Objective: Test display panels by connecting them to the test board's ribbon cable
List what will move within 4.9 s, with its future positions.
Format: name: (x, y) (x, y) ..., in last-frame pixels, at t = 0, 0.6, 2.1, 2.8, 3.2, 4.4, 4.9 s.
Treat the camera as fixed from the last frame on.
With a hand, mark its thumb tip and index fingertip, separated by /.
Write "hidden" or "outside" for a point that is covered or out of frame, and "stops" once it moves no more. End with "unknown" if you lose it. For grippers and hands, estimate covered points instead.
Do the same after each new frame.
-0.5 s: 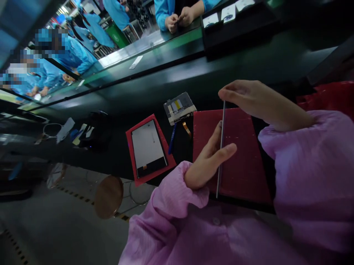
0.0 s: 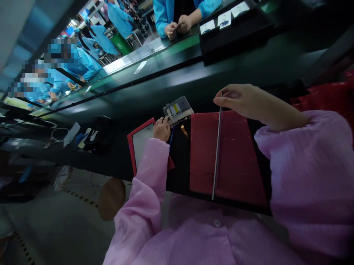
orange ribbon cable: (184, 131) (184, 131) (202, 147) (204, 146) (197, 145) (186, 149) (185, 156)
left hand: (167, 123)/(167, 115) (167, 127)/(167, 116) (199, 177)/(202, 168) (201, 176)/(205, 168) (211, 168)/(211, 166) (201, 166)/(203, 163) (206, 174)/(210, 178)
right hand: (213, 99)/(215, 101) (215, 99)/(218, 93) (216, 184)/(212, 182) (219, 181)/(214, 181) (255, 174)/(258, 178) unknown

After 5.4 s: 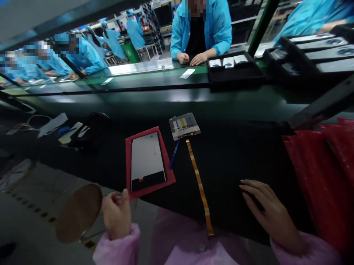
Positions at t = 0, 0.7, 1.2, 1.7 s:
display panel with silver back: (147, 160) (138, 174) (176, 165) (227, 154)
red bubble-wrap sleeve: (149, 163) (140, 177) (178, 174) (228, 171)
left hand: (129, 189)/(125, 195) (120, 195)/(124, 197) unknown
right hand: (247, 196)/(241, 187) (244, 190)/(239, 183) (224, 198)/(214, 189) (254, 158)/(238, 151)

